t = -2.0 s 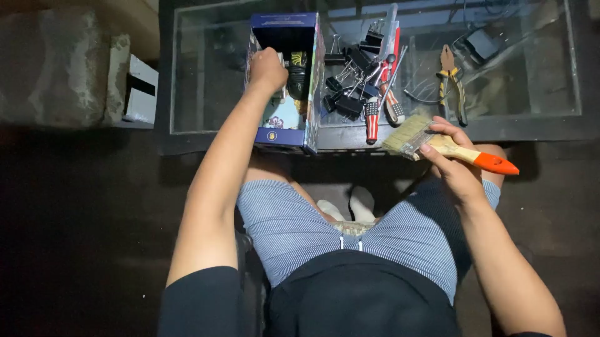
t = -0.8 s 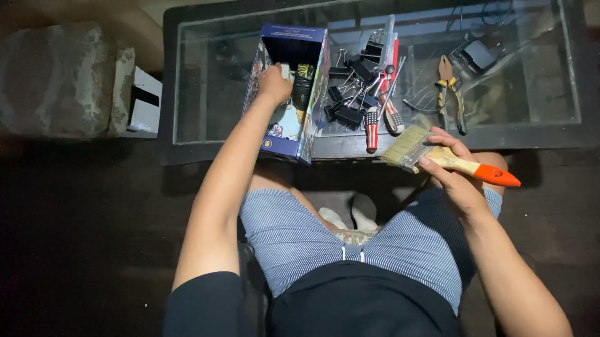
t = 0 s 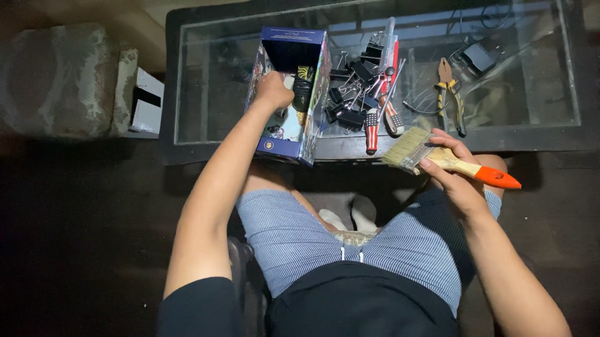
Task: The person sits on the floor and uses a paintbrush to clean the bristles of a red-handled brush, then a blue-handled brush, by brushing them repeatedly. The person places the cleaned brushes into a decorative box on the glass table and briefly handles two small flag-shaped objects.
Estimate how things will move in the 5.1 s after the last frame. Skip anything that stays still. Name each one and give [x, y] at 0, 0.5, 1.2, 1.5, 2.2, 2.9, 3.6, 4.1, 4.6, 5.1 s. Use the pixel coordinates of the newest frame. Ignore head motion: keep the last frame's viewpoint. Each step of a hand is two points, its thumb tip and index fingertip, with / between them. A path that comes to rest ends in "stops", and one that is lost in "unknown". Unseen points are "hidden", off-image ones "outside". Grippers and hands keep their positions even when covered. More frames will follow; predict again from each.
wooden paintbrush with orange tip: [448, 161] [446, 162] [443, 164] [446, 166] [476, 155] [440, 82] [425, 85] stops
flag-patterned screwdriver handle: [371, 132] [371, 132] [371, 132] [371, 132] [371, 132] [371, 132] [369, 128] [371, 121] [363, 123] [362, 118]
flag-patterned screwdriver handle: [393, 119] [393, 119] [393, 119] [393, 119] [393, 119] [393, 119] hidden hidden [373, 112] [373, 112]
left hand: [285, 94]/[281, 87] [283, 84]/[285, 67] outside outside [317, 155]/[304, 142] [323, 164]/[309, 145] [319, 164]/[309, 146] [318, 163]/[309, 146] [315, 164]/[304, 147] [270, 141]/[261, 131]
right hand: [420, 160]/[431, 140] [418, 162]/[429, 141] [419, 165]/[425, 146] [422, 164]/[429, 145] [450, 146]/[481, 125] [441, 86]/[451, 67] [365, 148]/[374, 112] [373, 137]/[380, 108] [376, 144]/[378, 120] [376, 141]/[380, 120]

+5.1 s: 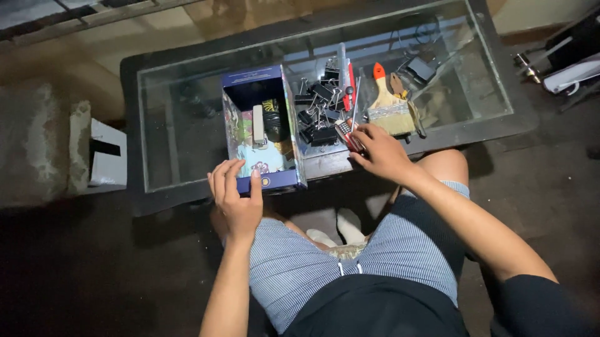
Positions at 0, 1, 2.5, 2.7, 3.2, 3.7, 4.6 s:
wooden paintbrush with orange tip: [385, 100] [385, 100] [385, 100] [385, 100] [378, 87] [378, 173] [387, 187]
red utility knife: [351, 85] [348, 89] [288, 202] [285, 202] [318, 174] [325, 177] [327, 180]
left hand: [255, 172]/[244, 163] [261, 171]/[250, 162] [281, 198]/[296, 196] [281, 200]/[295, 193] [319, 181]/[326, 165] [322, 180]/[327, 166] [320, 177]/[333, 172]
right hand: [353, 154]/[352, 134] [342, 95]/[350, 80] [294, 212]/[291, 206] [316, 139]/[314, 124] [373, 116]/[386, 91] [348, 196]/[355, 179] [361, 217]/[362, 178]

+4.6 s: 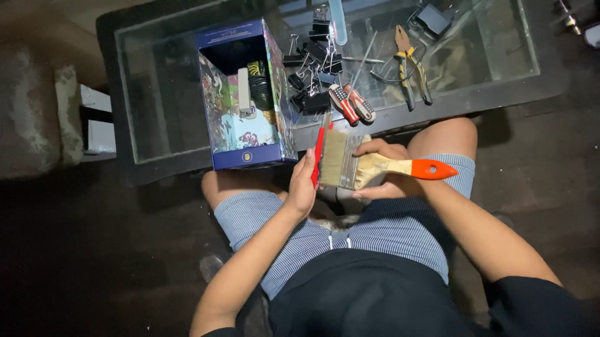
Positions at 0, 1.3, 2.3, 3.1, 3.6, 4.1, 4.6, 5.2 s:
wooden paintbrush with orange tip: [380, 165] [412, 128] [380, 162] [388, 146] [386, 148] [380, 165] [359, 177] [362, 173]
red utility knife: [320, 152] [315, 153] [322, 172] [328, 166] [326, 159] stops
left hand: [311, 149]/[328, 142] [315, 168]/[326, 139] [327, 176]/[335, 147] [331, 179]/[337, 143] [330, 177]/[336, 143] [327, 181]/[328, 150] [333, 183]/[328, 147] [331, 185]/[329, 152]
right hand: [354, 194]/[356, 152] [371, 138]/[405, 108] [360, 181]/[362, 145] [373, 146]/[371, 130] [366, 150]/[377, 102] [361, 162]/[345, 148] [351, 186]/[337, 156] [352, 186]/[338, 151]

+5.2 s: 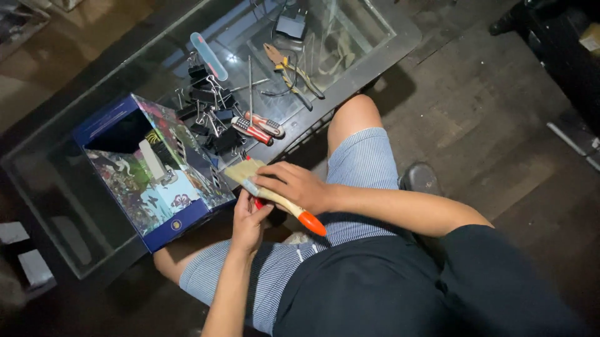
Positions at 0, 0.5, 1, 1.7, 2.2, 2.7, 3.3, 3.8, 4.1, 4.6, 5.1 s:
wooden paintbrush with orange tip: [274, 195] [271, 197] [277, 189] [289, 159] [288, 163] [287, 162] [286, 160] [285, 158] [288, 152] [289, 161] [290, 162]
left hand: [273, 206]/[258, 178] [270, 205]/[255, 176] [272, 195]/[251, 165] [269, 200]/[249, 167] [269, 203]/[251, 167] [269, 204]/[248, 167] [268, 201]/[248, 165] [267, 202]/[247, 167] [267, 203]/[248, 166] [265, 197]/[242, 164] [243, 186]/[240, 166]
right hand: [276, 207]/[252, 180] [273, 207]/[251, 181] [264, 192]/[247, 172] [268, 165]/[264, 141] [265, 167]/[258, 146] [265, 171]/[256, 156] [264, 167]/[256, 145] [264, 169]/[255, 147] [268, 165]/[257, 122] [270, 181]/[254, 132] [269, 183]/[255, 134]

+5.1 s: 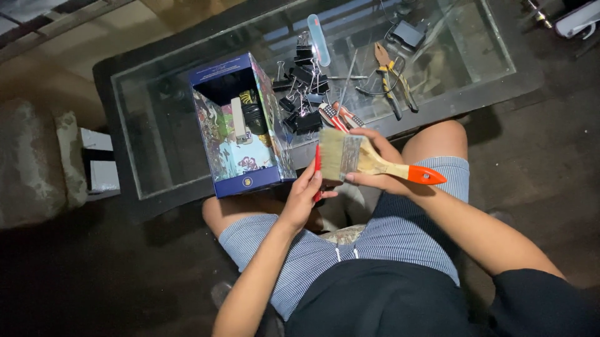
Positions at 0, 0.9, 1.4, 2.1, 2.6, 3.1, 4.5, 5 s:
left hand: [319, 171]/[318, 151] [319, 171]/[322, 153] [319, 171]/[323, 154] [322, 170]/[325, 155] [321, 171]/[324, 154] [317, 169]/[320, 153] [336, 184]/[327, 155] [320, 172]/[319, 154]
right hand: [347, 177]/[352, 126] [346, 178]/[348, 129] [347, 171]/[353, 124] [348, 172]/[347, 128] [347, 176]/[346, 131] [343, 184]/[339, 139] [349, 166]/[361, 127] [350, 173]/[342, 140]

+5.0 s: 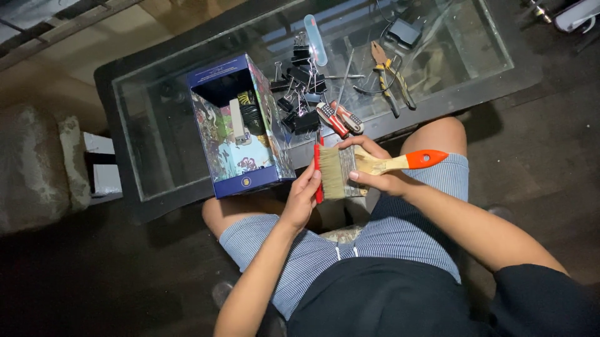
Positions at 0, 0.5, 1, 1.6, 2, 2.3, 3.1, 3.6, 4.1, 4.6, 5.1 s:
wooden paintbrush with orange tip: [377, 166] [392, 146] [387, 155] [378, 165] [395, 144] [383, 161] [378, 167] [388, 160] [387, 161] [382, 165] [379, 168]
red utility knife: [318, 168] [331, 171] [329, 168] [321, 167] [332, 173] [325, 166] [320, 166] [329, 172] [328, 171] [324, 169] [323, 170]
left hand: [318, 171]/[318, 153] [338, 184]/[333, 158] [338, 186]/[331, 158] [338, 196]/[322, 156] [344, 200]/[333, 158] [338, 191]/[325, 155] [334, 187]/[324, 154] [342, 196]/[332, 159] [341, 195]/[332, 157] [338, 193]/[329, 157] [336, 192]/[327, 156]
right hand: [348, 172]/[339, 139] [362, 147]/[378, 112] [354, 155]/[374, 122] [347, 171]/[339, 140] [364, 141]/[381, 107] [351, 162]/[362, 128] [348, 173]/[346, 138] [354, 163]/[353, 126] [352, 165]/[355, 128] [347, 177]/[348, 135] [346, 180]/[346, 142]

